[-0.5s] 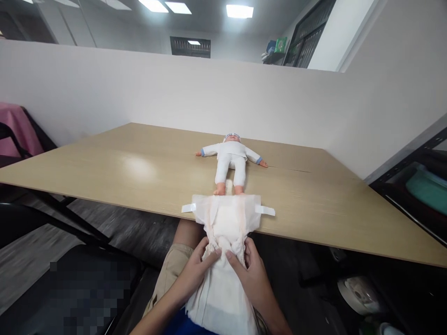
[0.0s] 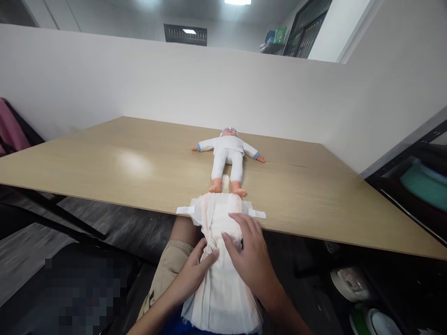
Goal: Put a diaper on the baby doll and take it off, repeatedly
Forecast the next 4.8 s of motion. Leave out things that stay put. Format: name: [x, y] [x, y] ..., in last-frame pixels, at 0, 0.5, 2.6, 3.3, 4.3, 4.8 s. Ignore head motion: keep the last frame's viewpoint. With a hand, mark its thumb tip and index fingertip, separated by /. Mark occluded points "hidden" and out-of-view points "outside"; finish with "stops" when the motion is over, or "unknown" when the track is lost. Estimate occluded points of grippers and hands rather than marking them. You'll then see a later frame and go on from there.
baby doll in white outfit: [228, 152] [228, 152] [228, 140] [228, 147] [227, 164] [227, 164]
white disposable diaper: [222, 256] [221, 232] hidden [224, 175] [223, 173] [227, 151]
left hand: [219, 246]/[220, 236] [199, 201]/[203, 195] [240, 145]/[241, 139] [220, 169]/[226, 159] [214, 189]/[215, 180] [222, 137]/[218, 144]
right hand: [226, 230]/[228, 216] [212, 212]/[214, 198] unknown

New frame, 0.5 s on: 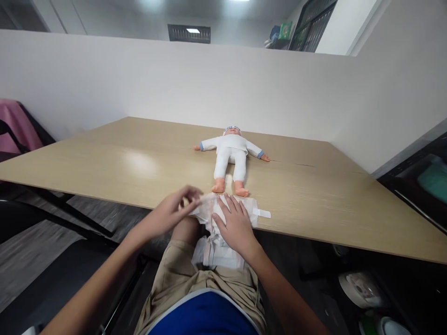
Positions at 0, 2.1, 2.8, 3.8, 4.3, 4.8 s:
baby doll in white outfit: [231, 151] [232, 139] [231, 146] [230, 163] stops
white disposable diaper: [223, 233] hidden [227, 174] [226, 172] [231, 150] [230, 161]
left hand: [201, 200]/[205, 195] [243, 143]/[245, 137] [223, 168]/[229, 158] [217, 188]/[218, 179] [226, 135]/[221, 142] [223, 144]/[219, 153]

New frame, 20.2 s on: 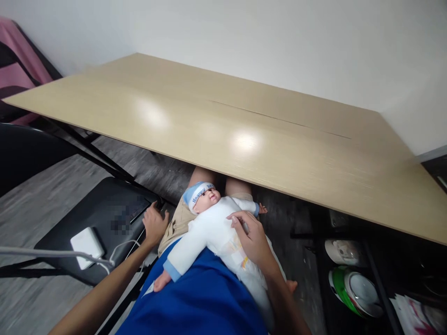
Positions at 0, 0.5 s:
left hand: [166, 209]/[155, 202] [150, 213]/[133, 204]

